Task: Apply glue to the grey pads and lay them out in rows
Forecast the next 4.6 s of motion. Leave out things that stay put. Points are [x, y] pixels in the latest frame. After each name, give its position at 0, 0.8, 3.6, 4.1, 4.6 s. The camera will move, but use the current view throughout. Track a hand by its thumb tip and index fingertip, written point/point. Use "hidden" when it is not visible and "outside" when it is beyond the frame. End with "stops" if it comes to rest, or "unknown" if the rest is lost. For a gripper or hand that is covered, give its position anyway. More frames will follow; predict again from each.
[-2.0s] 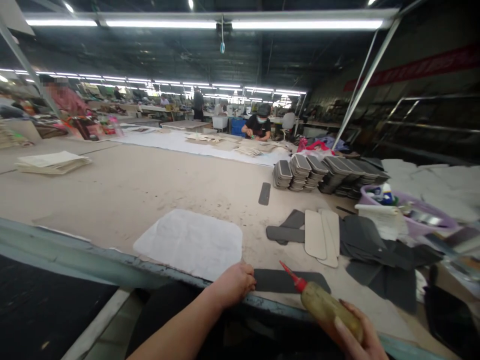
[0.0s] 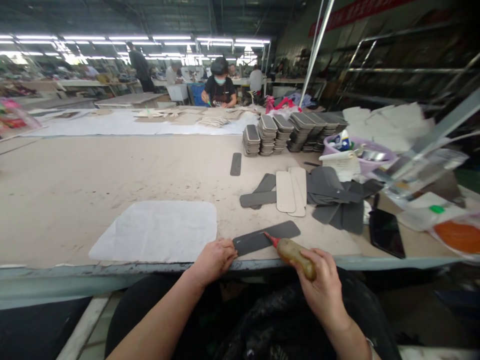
glue squeeze bottle with red nozzle: [294, 256] [324, 245] hidden [260, 242] [314, 229]
long dark grey pad: [265, 237] [264, 237] [283, 233] [283, 233] hidden
right hand: [296, 263]/[302, 252] [328, 248]/[343, 243] [322, 229]/[331, 213] [275, 270]/[267, 236] [331, 235]/[329, 226]

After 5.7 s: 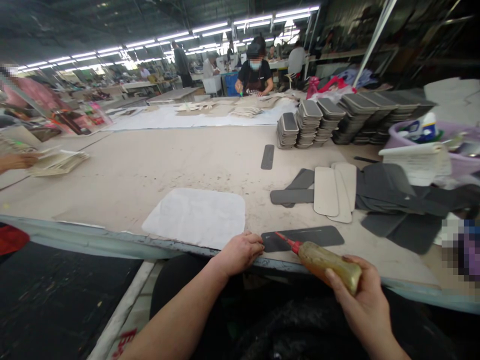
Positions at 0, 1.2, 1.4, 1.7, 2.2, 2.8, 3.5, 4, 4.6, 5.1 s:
glue squeeze bottle with red nozzle: [326, 264] [358, 262] [376, 262] [376, 266] [309, 264] [359, 279] [332, 277] [352, 270] [395, 269] [403, 279]
right hand: [328, 271]/[344, 258] [358, 267]/[376, 260] [373, 265]/[393, 260] [373, 270]/[400, 264] [309, 269]/[321, 257] [359, 282]/[376, 274] [335, 283]/[347, 272] [353, 274]/[370, 265] [396, 270]/[418, 266] [404, 280]/[427, 277]

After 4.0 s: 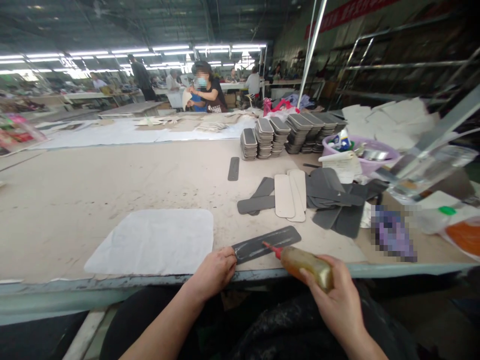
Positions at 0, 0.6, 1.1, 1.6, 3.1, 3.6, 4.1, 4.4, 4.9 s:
glue squeeze bottle with red nozzle: [305, 266] [334, 256] [340, 264] [328, 258] hidden hidden hidden hidden [331, 259]
long dark grey pad: [266, 243] [264, 244] [264, 245] [265, 243] [220, 169] stops
left hand: [235, 263]/[234, 271] [235, 262]/[236, 269] [236, 261]/[236, 268] [236, 262]/[236, 268] [218, 179]/[218, 180] [221, 180]/[222, 181] [242, 198]/[239, 195] [243, 207]/[240, 200] [244, 199]/[241, 198]
right hand: [305, 269]/[316, 258] [334, 258]/[348, 250] [340, 265]/[354, 258] [327, 260]/[341, 253] unknown

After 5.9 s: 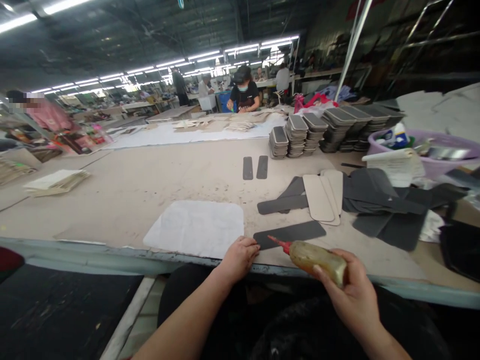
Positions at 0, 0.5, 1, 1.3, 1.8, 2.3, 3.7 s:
glue squeeze bottle with red nozzle: [315, 261] [294, 260] [332, 261] [354, 260] [308, 263] [299, 276] [351, 267]
right hand: [317, 267]/[330, 254] [296, 263]/[305, 253] [332, 265]/[345, 256] [352, 263]/[369, 255] [309, 269]/[322, 255] [301, 280]/[310, 266] [347, 270]/[365, 263]

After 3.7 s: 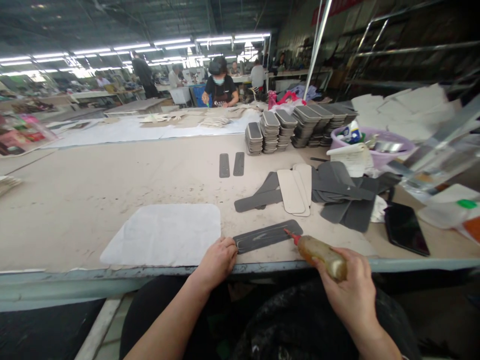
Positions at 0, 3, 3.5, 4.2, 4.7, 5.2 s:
glue squeeze bottle with red nozzle: [319, 256] hidden [335, 251] [330, 254] [307, 259] [276, 264]
long dark grey pad: [268, 236] [217, 166] stops
long dark grey pad: [257, 201] [257, 201] [259, 200] [269, 242] stops
left hand: [237, 252]/[237, 258] [216, 175]/[211, 173] [243, 203]/[239, 198] [245, 243]/[242, 243] [232, 250]/[236, 247] [236, 260]/[240, 264]

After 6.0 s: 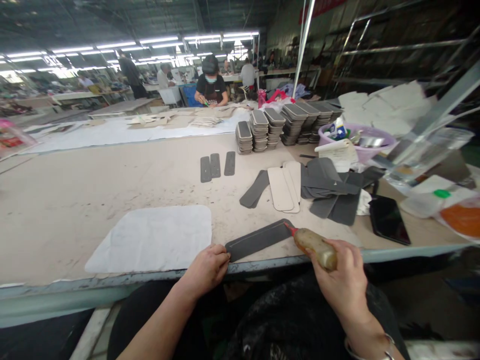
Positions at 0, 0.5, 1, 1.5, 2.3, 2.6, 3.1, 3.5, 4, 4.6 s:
glue squeeze bottle with red nozzle: [314, 247] [274, 259] [270, 272] [313, 260] [316, 252] [321, 240] [320, 257] [305, 255] [304, 255] [309, 254]
right hand: [312, 251]/[325, 240] [278, 263]/[287, 250] [271, 274]/[279, 259] [312, 263]/[323, 252] [314, 254]/[327, 244] [321, 242]/[335, 233] [317, 259]/[331, 248] [302, 258]/[314, 247] [304, 259]/[317, 247] [315, 257]/[323, 245]

